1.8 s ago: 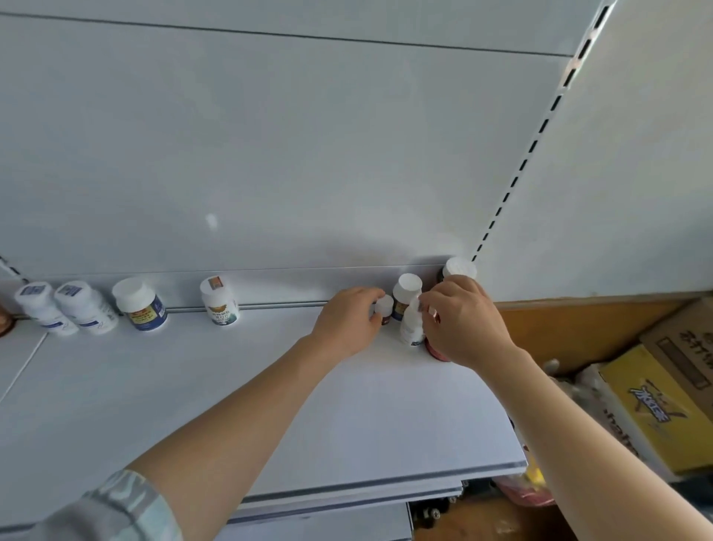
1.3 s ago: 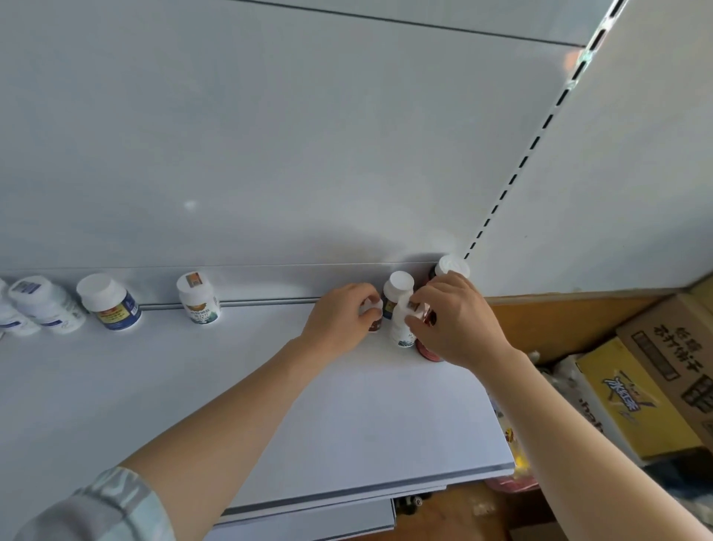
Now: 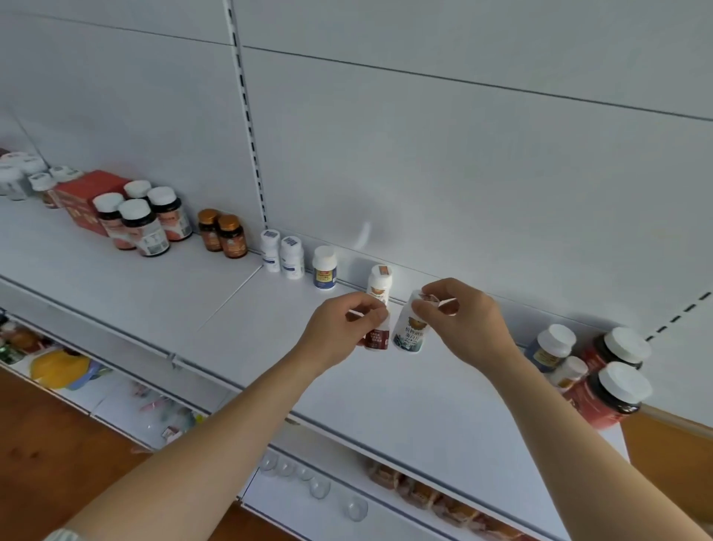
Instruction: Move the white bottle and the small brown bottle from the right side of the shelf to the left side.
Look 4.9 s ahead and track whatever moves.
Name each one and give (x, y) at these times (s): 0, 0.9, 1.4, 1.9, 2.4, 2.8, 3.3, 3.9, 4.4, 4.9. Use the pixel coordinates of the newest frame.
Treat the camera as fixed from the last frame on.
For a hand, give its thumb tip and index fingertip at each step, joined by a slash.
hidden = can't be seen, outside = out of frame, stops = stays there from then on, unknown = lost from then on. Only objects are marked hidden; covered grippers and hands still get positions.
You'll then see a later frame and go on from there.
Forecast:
small brown bottle with white cap: (378, 331) (343, 292) (355, 291) (293, 290) (17, 292) outside outside outside outside outside
white bottle with green and orange label: (413, 322) (401, 297) stops
left hand: (381, 309)/(382, 307) (354, 279)/(356, 279) (360, 278)/(361, 277) (302, 273)/(304, 270) (47, 270)/(51, 266) outside outside outside outside outside
right hand: (418, 301)/(423, 295) (402, 293)/(404, 283) (402, 292)/(406, 283) (352, 281)/(360, 263) (111, 288)/(128, 257) outside outside outside outside outside

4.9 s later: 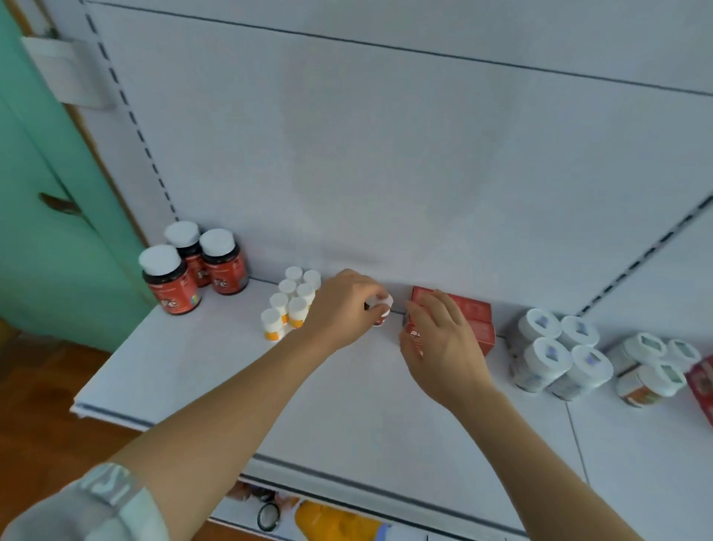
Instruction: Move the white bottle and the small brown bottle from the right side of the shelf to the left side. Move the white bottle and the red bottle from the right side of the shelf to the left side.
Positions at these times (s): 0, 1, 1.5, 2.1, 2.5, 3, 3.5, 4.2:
left hand: (383, 304)/(379, 311) (371, 318)/(375, 304) (488, 347)/(482, 322) outside outside outside outside outside
right hand: (408, 331)/(412, 311) (430, 334)/(435, 310) (520, 393)/(541, 359) outside outside outside outside outside

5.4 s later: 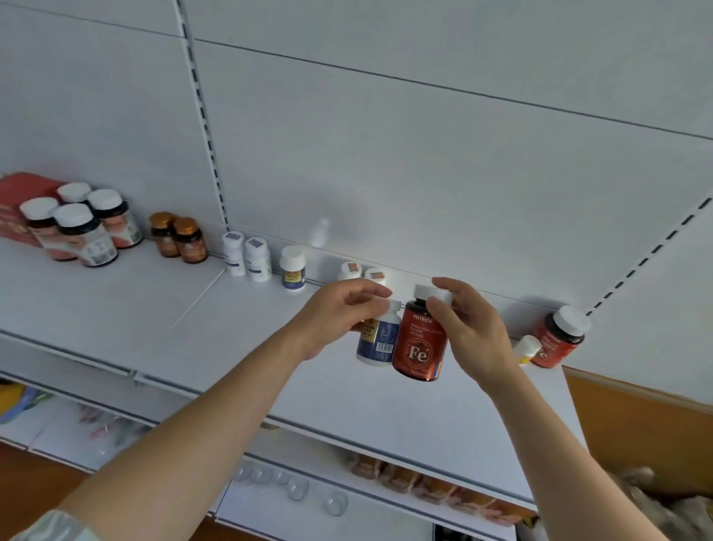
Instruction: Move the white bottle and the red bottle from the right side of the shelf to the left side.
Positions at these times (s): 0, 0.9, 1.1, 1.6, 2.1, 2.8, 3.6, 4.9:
white bottle with blue label: (379, 336) (317, 273) stops
red Fe bottle with white cap: (421, 336) (339, 305) (337, 298) (333, 291) (321, 286) (14, 257) outside outside
left hand: (386, 303)/(390, 295) (316, 262)/(322, 244) (314, 262)/(321, 248) (309, 274)/(309, 262) (305, 261)/(306, 246) outside outside outside
right hand: (432, 299)/(432, 282) (347, 291)/(349, 273) (345, 291)/(348, 272) (342, 291)/(344, 271) (336, 285)/(335, 262) (65, 248)/(51, 221) outside outside

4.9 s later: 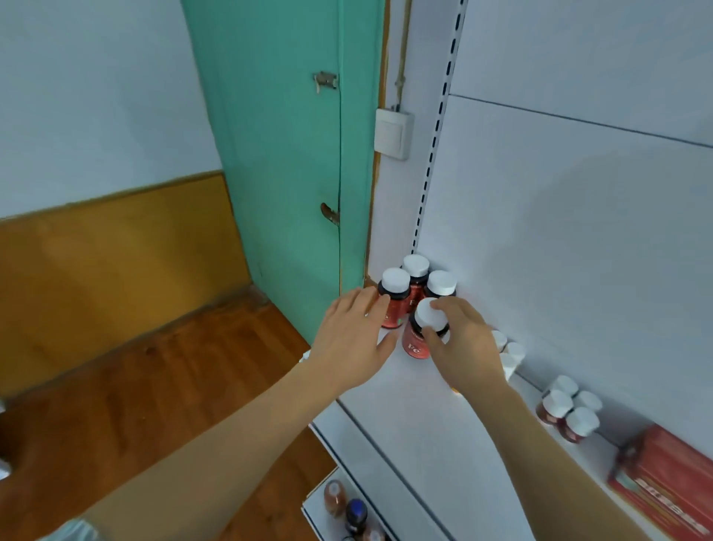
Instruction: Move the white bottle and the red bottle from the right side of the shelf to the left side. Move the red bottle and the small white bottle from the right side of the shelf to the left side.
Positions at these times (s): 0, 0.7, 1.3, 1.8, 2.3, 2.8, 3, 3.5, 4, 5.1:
red Fe bottle with white cap: (422, 330) (413, 318) stops
left hand: (394, 331)/(384, 298) (382, 303)/(388, 275) (435, 325)/(447, 292) outside unknown
right hand: (430, 329)/(432, 307) (419, 313)/(422, 295) (454, 351)/(484, 331) outside unknown

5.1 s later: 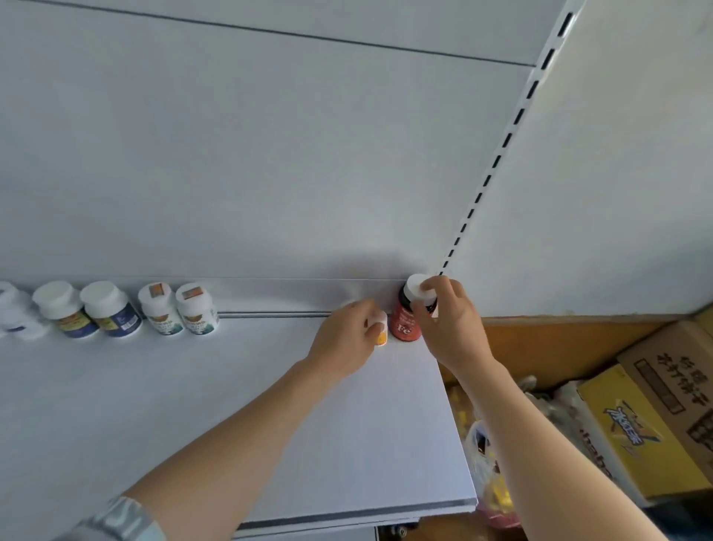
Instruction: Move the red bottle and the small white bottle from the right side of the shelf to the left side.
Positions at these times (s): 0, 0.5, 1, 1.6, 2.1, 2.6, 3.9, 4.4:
red Fe bottle with white cap: (411, 309) (414, 324) (347, 351) outside outside hidden outside outside
small white bottle with yellow label: (379, 328) (373, 337) (303, 375) outside outside hidden hidden outside
left hand: (376, 322)/(377, 319) (371, 320)/(375, 309) (298, 363)/(298, 345) outside unknown
right hand: (417, 303)/(425, 291) (431, 283)/(423, 269) (348, 310)/(339, 292) outside unknown

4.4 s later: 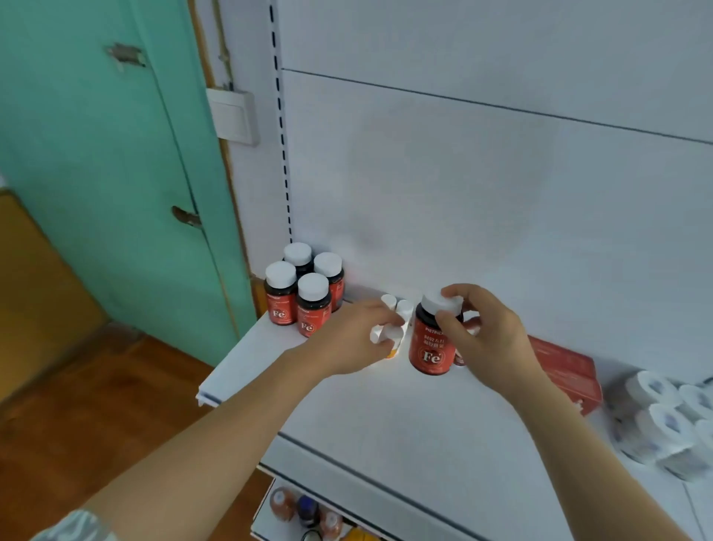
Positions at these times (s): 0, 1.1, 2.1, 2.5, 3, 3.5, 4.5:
red Fe bottle with white cap: (435, 334) (437, 336) (282, 308) (263, 315) (255, 315) stops
small white bottle with yellow label: (390, 342) (385, 355) (367, 346) (359, 342) stops
left hand: (391, 337)/(403, 322) (377, 356)/(388, 350) (254, 287)/(265, 271) (238, 286)/(257, 267) (248, 284)/(268, 270) (256, 263)/(267, 248) (290, 274)/(300, 246)
right hand: (444, 315)/(445, 296) (444, 323)/(448, 305) (287, 305)/(293, 285) (265, 311)/(272, 292) (256, 310)/(263, 292) (279, 294)/(287, 273) (304, 302)/(327, 262)

